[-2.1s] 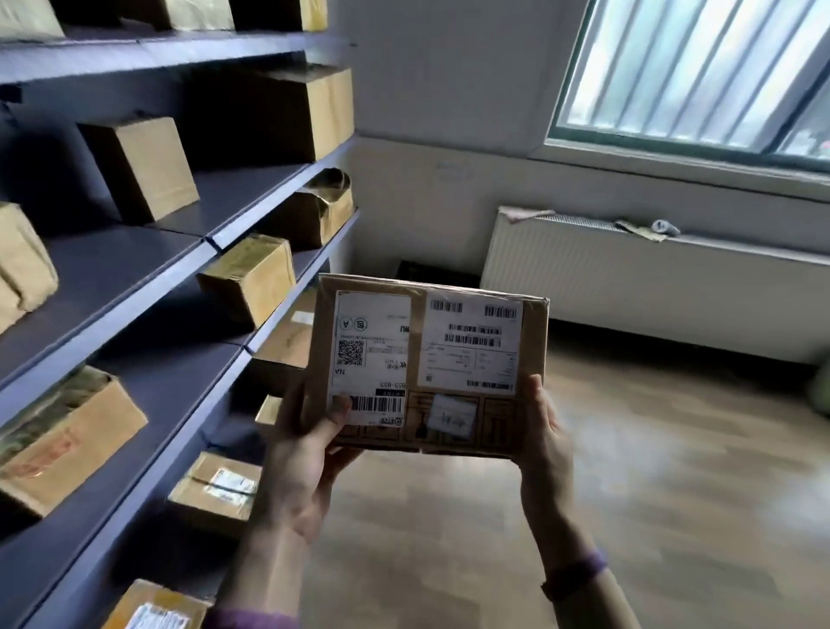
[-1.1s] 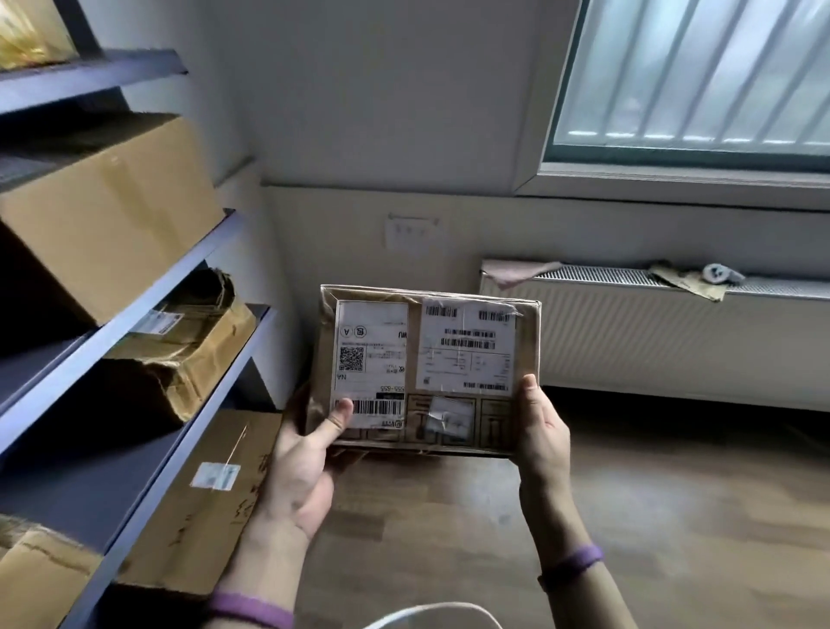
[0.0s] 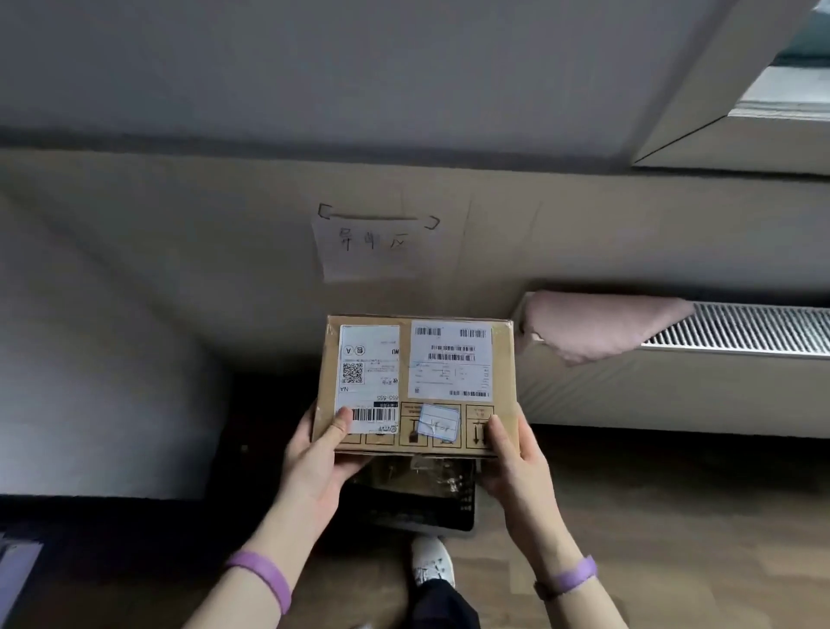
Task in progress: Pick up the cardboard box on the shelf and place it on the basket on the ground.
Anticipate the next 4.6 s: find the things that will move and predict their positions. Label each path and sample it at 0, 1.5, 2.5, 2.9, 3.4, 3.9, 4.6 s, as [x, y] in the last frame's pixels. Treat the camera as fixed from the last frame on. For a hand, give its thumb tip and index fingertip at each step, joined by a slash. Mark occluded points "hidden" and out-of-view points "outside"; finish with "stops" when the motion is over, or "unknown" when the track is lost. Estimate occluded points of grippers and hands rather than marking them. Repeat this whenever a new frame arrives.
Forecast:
PICO cardboard box with white labels: [418, 386] [456, 316] hidden hidden hidden hidden hidden
left hand: [350, 413]/[345, 394] [375, 328]/[382, 336] unknown
right hand: [487, 416]/[490, 390] [429, 289]/[423, 299] unknown

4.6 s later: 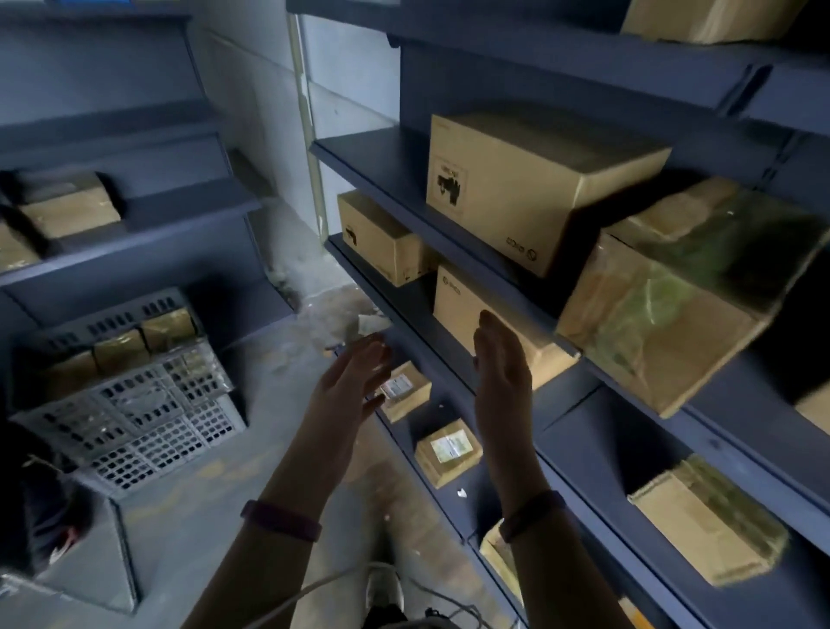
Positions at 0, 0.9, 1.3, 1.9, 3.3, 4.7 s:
PICO cardboard box with red sticker: [534, 184] [500, 170] [487, 169] [393, 194] [327, 263] [317, 237]
left hand: [379, 345]/[397, 339] [433, 105]/[441, 127] [436, 104]/[442, 125] [320, 149]/[336, 165] [245, 164]/[277, 203] [271, 243]/[285, 226]
right hand: [477, 333]/[479, 312] [573, 163]/[598, 180] [548, 160]/[551, 167] [416, 234]/[442, 241] [339, 354]/[367, 331] [249, 293]/[304, 290]

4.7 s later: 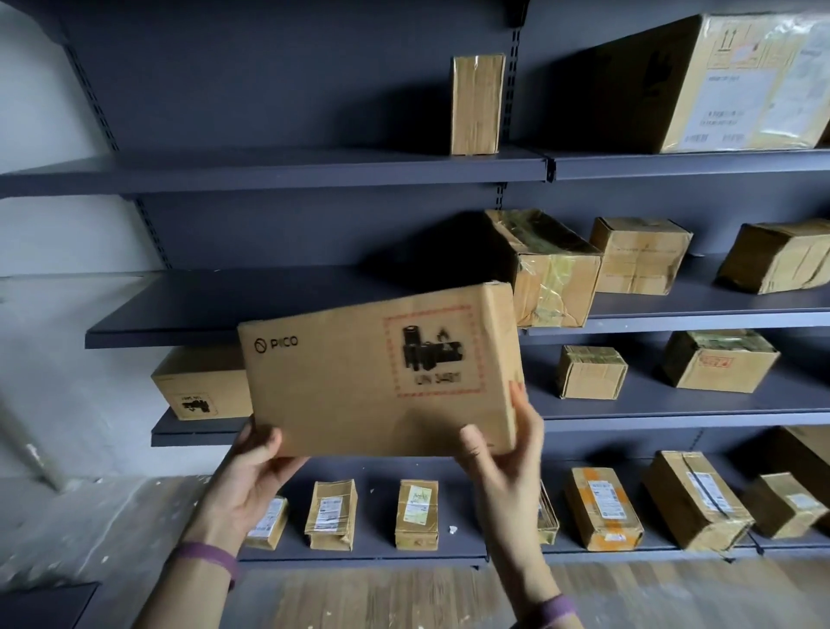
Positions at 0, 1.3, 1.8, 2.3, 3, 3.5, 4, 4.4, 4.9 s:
PICO cardboard box with red sticker: [383, 374] [398, 358] [457, 372] [602, 424] outside outside outside outside outside
left hand: [279, 434]/[280, 407] [306, 394]/[325, 378] [372, 399]/[386, 377] [501, 404]/[509, 402] outside outside outside outside outside
right hand: [463, 429]/[505, 384] [474, 379]/[471, 359] [550, 406]/[540, 391] [728, 508]/[722, 483] outside outside outside outside outside

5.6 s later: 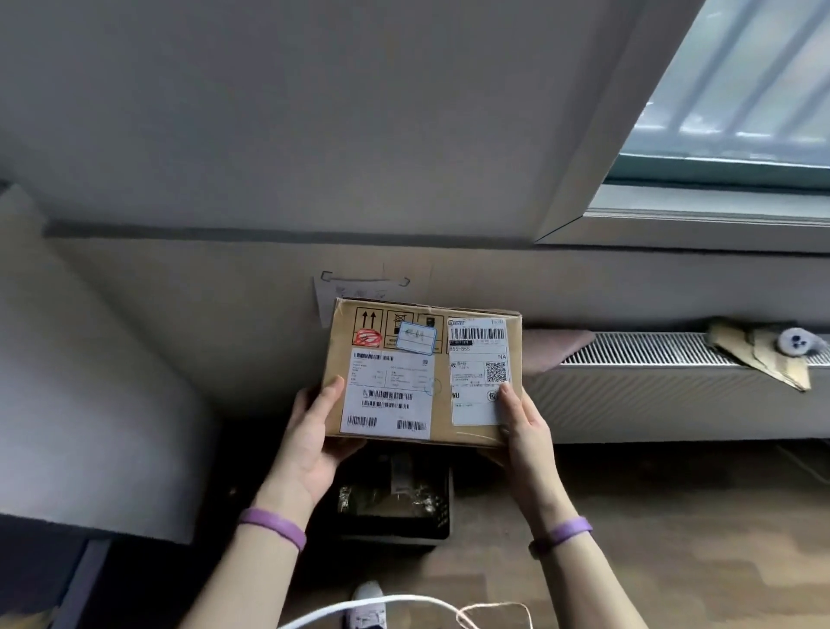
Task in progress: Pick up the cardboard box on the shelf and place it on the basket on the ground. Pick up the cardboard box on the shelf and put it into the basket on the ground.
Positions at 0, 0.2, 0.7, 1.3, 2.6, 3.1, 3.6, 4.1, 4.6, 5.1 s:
PICO cardboard box with red sticker: [423, 372] [422, 339] [430, 323] [426, 327] stops
left hand: [345, 382]/[339, 380] [362, 330]/[356, 336] [392, 296]/[386, 307] [368, 276]/[363, 273] unknown
right hand: [496, 384]/[487, 370] [491, 331]/[479, 325] [491, 291]/[481, 289] [434, 264]/[434, 250] unknown

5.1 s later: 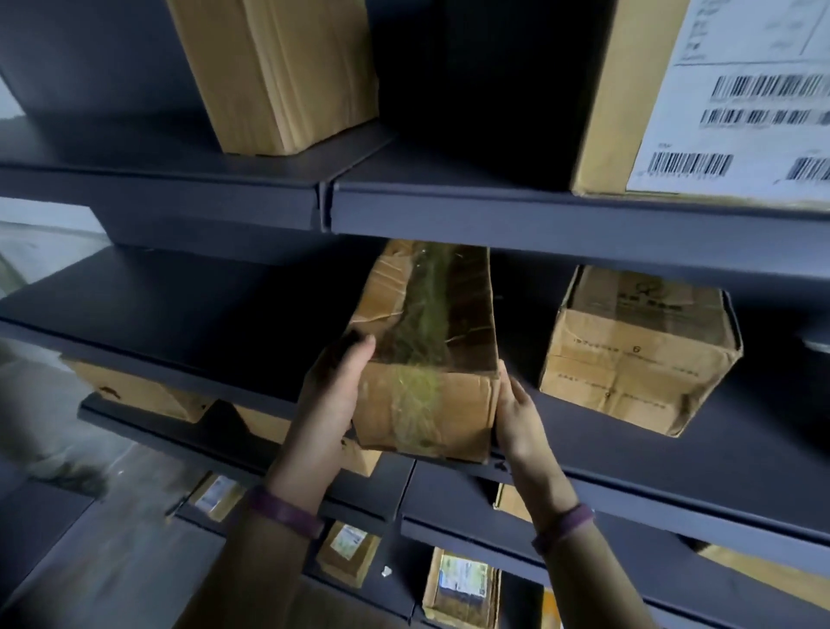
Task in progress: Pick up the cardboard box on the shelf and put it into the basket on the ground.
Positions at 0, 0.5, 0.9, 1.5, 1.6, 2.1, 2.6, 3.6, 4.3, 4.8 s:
long worn box with yellowish tape: [427, 350] [367, 366] [364, 401] [326, 413] [322, 416] [374, 442] [324, 471] hidden hidden hidden
left hand: [369, 333]/[369, 343] [227, 416]/[280, 405] [245, 472]/[282, 456] [235, 517]/[298, 467] [231, 506]/[290, 469] [272, 502]/[284, 436] [244, 459]/[265, 420] unknown
right hand: [498, 360]/[474, 364] [430, 435]/[435, 410] [386, 489]/[361, 474] [341, 498]/[363, 435] [348, 506]/[369, 439] [393, 512]/[401, 487] [340, 528]/[390, 461] unknown

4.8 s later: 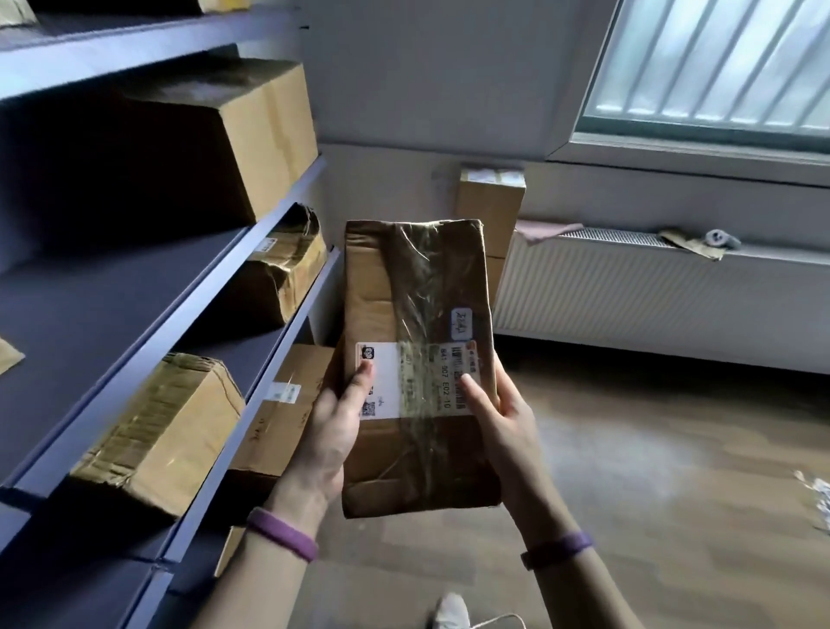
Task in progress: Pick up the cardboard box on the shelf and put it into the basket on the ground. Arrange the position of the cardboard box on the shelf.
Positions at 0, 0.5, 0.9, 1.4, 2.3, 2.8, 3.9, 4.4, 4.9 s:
long worn box with yellowish tape: [419, 368] [432, 220] [430, 191] [422, 202] [412, 310] [409, 321] [422, 189] hidden hidden
left hand: [368, 367]/[376, 368] [405, 217]/[402, 219] [409, 185]/[405, 186] [409, 193]/[406, 191] [401, 303]/[401, 295] [399, 322]/[400, 312] [402, 165]/[400, 160] [374, 176]/[355, 175] [349, 332]/[305, 343]
right hand: [460, 376]/[472, 335] [455, 226]/[463, 208] [448, 194]/[454, 183] [435, 200]/[441, 195] [420, 303]/[426, 303] [414, 317]/[421, 316] [414, 161]/[412, 160] [379, 166]/[365, 163] [338, 308]/[291, 304]

